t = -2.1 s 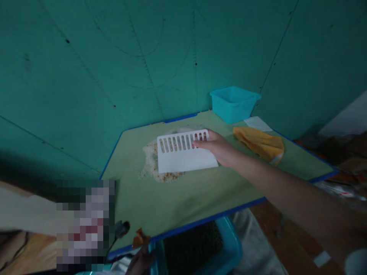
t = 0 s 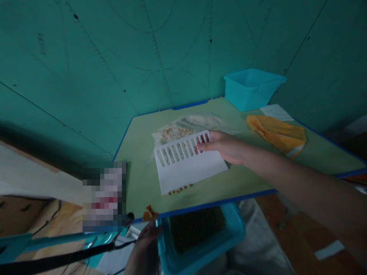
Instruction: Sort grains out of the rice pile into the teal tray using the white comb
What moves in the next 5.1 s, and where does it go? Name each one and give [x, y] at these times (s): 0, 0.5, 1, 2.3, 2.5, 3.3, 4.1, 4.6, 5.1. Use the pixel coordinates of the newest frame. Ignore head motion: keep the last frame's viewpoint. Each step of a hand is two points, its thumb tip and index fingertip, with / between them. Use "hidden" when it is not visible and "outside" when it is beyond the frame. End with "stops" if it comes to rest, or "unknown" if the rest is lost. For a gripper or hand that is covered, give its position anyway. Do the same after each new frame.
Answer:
white slotted plastic comb: [190, 162] [189, 166] [182, 167] [185, 175] [185, 176] [189, 186] [198, 134] [197, 133] [198, 139]
small bunch of tan grains: [181, 189] [178, 197] [178, 198] [182, 203] [183, 203] [192, 220] hidden hidden hidden
right hand: [197, 148]/[196, 144] [197, 155]/[196, 149] [190, 157]/[188, 149] [193, 163]/[191, 155] [193, 162]/[191, 155] [197, 173]/[198, 165] [207, 127]/[210, 122] [208, 123]/[209, 118] [205, 128]/[206, 123]

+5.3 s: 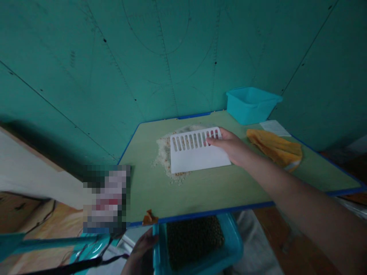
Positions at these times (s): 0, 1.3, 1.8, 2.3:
white slotted plastic comb: [199, 150] [195, 158] [194, 163] [192, 164]
left hand: [159, 231]/[160, 223] [154, 227]/[152, 215] [156, 230]/[158, 217] [152, 234]/[155, 224]
right hand: [207, 140]/[207, 135] [202, 146]/[202, 140] [200, 149]/[200, 145] [198, 151]/[199, 147]

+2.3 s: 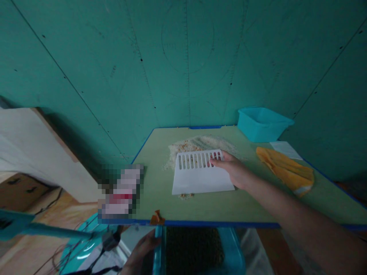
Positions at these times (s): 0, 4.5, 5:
white slotted plastic comb: [202, 172] [218, 171] [218, 178]
right hand: [210, 161]/[211, 157] [231, 161]/[232, 160] [232, 165]/[231, 163]

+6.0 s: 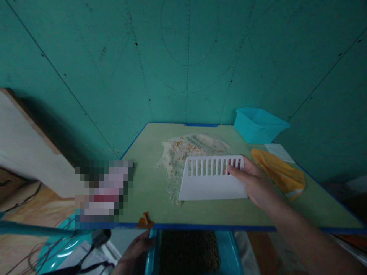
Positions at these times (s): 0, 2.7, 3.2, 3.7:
white slotted plastic comb: [214, 178] [227, 167] stops
right hand: [228, 166]/[229, 165] [241, 156]/[242, 156] stops

